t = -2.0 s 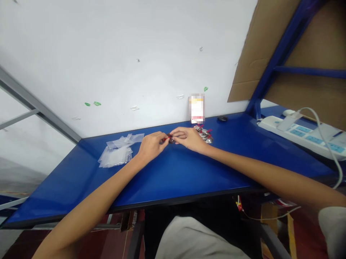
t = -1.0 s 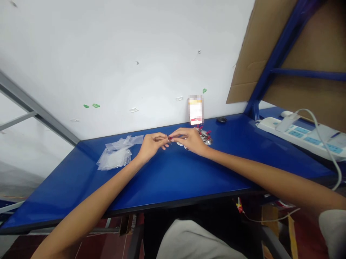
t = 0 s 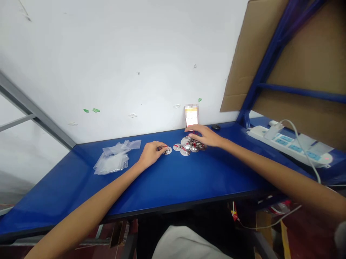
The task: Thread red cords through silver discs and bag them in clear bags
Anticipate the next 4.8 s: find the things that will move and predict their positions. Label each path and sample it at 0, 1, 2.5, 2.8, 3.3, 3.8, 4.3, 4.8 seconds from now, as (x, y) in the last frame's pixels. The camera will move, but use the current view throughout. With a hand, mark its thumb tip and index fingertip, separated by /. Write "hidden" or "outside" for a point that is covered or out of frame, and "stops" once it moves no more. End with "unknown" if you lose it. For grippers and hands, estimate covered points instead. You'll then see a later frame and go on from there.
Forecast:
silver disc with red cord: (168, 150) hidden (154, 140) (154, 140) (154, 140) hidden hidden hidden
pile of silver discs with red cords: (191, 145) (167, 146) (166, 140) stops
small clear zip bag: (133, 145) (133, 145) (140, 141) (139, 142) (142, 145) (150, 135) (166, 137) (167, 139)
left hand: (167, 147)/(168, 147) (163, 149)/(162, 150) (139, 149)/(139, 142) (138, 141)/(130, 138) (139, 141)/(131, 139) (144, 130)/(147, 129) (162, 137)/(161, 134) (163, 141)/(167, 141)
right hand: (190, 135)/(184, 132) (165, 153)/(160, 140) (176, 131)/(175, 135) (168, 136)/(169, 140) (174, 140)/(172, 144) (166, 145)/(161, 130) (170, 148)/(166, 129) (170, 148)/(165, 130)

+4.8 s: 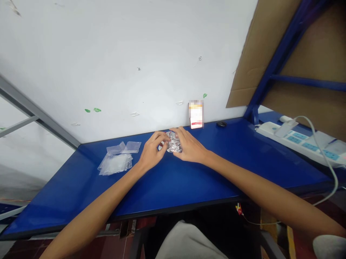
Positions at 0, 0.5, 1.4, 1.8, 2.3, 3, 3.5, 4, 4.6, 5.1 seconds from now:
silver disc with red cord: hidden hidden hidden (163, 143) (159, 140) (171, 147) (172, 147) (171, 148) (172, 146) (177, 150)
small clear zip bag: (172, 142) (174, 143) (175, 143) (175, 144) (176, 143) (176, 146) (175, 146) (174, 146) (175, 145) (175, 148)
left hand: (167, 142)/(172, 142) (175, 147)/(179, 146) (161, 138)/(167, 139) (162, 146)/(161, 146) (157, 137)/(155, 139) (166, 145)/(169, 143) (169, 148)/(173, 150) (163, 143)/(168, 145) (165, 146)/(170, 145) (170, 151)/(175, 150)
right hand: (175, 149)/(169, 131) (175, 150)/(168, 133) (177, 150)/(177, 141) (178, 150)/(177, 142) (177, 149)/(177, 141) (175, 153)/(175, 143) (174, 153)/(175, 144) (174, 154)/(174, 144) (173, 152)/(175, 141) (174, 155)/(171, 145)

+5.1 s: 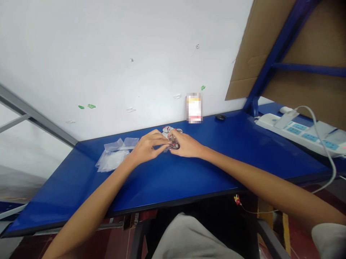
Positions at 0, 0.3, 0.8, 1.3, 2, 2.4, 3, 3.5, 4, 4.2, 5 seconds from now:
silver disc with red cord: hidden (157, 135) (161, 138) (157, 133) (169, 141) (174, 145) hidden hidden hidden hidden hidden
left hand: (168, 146)/(172, 145) (153, 134)/(157, 137) (164, 141)/(164, 140) (154, 129)/(152, 130) (169, 139)/(166, 139) (173, 144)/(167, 142) (165, 135)/(163, 132) (164, 135)/(164, 130) (165, 137)/(165, 132) (162, 136)/(165, 134) (166, 137)/(167, 135)
right hand: (172, 150)/(169, 140) (170, 148)/(170, 137) (168, 145)/(169, 136) (172, 149)/(170, 138) (173, 148)/(171, 138) (172, 149)/(170, 141) (169, 149)/(171, 136) (170, 135)/(172, 137) (172, 135)/(166, 134) (174, 133)/(167, 133) (170, 136)/(168, 131)

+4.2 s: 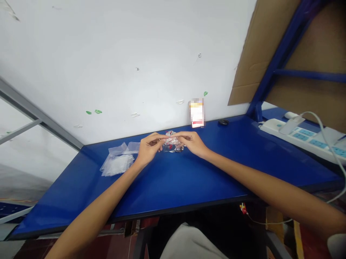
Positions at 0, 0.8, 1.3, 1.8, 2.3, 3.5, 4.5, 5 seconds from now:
small clear zip bag: (171, 145) (175, 147) (173, 145) (173, 147) (172, 146) (147, 134) stops
small clear zip bag: (134, 147) (134, 147) (134, 147) (134, 147) (134, 147) hidden (136, 147) (177, 149)
left hand: (166, 141)/(168, 139) (169, 142)/(171, 140) (169, 142)/(169, 140) (171, 144)/(170, 143) (169, 141)/(169, 142) (148, 137)/(151, 137) (136, 151)/(137, 150) (175, 154)/(178, 154)
right hand: (177, 138)/(171, 138) (173, 141)/(171, 136) (174, 143)/(172, 138) (177, 142)/(173, 143) (174, 143)/(173, 143) (181, 137)/(177, 136) (181, 140)/(176, 142) (173, 158)/(165, 144)

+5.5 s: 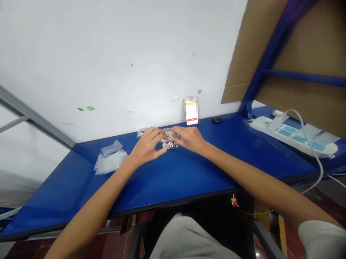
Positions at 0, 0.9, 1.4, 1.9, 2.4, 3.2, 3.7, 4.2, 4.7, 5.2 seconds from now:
small clear zip bag: (169, 137) (169, 141) (170, 142) (172, 145) (172, 143) (173, 145) (172, 144) (173, 138) stops
left hand: (168, 145)/(168, 140) (165, 145)/(168, 142) (168, 148)/(175, 142) (170, 148)/(177, 145) (169, 143)/(176, 145) (167, 141)/(176, 148) (167, 143)/(177, 146) (162, 137)/(172, 138) (155, 136)/(155, 134) (153, 130)/(151, 131)
right hand: (171, 136)/(170, 134) (171, 146)/(165, 133) (173, 145)/(168, 136) (173, 150)/(169, 140) (174, 148)/(172, 141) (169, 153)/(171, 142) (172, 149)/(174, 143) (171, 144)/(173, 138) stops

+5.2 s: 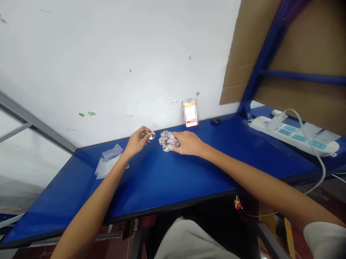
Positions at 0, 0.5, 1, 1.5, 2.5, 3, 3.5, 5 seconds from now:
small clear zip bag: (172, 142) (171, 145) (171, 146) (172, 147) (168, 147) (171, 147) (170, 151) (172, 140)
silver disc with red cord: (152, 135) (164, 143) (167, 146) (173, 147) (167, 144) (166, 146) (168, 149) (176, 141)
left hand: (153, 133)/(151, 134) (160, 143)/(163, 145) (161, 146)/(164, 148) (167, 148)/(171, 146) (163, 140)/(167, 138) (165, 140)/(162, 137) (164, 140)/(164, 147) (162, 138)/(165, 136)
right hand: (172, 147)/(173, 140) (173, 153)/(173, 146) (173, 154)/(172, 147) (170, 155)/(170, 148) (191, 121)/(191, 117) (166, 144)/(162, 137) (165, 140)/(163, 143) (173, 149)/(173, 140)

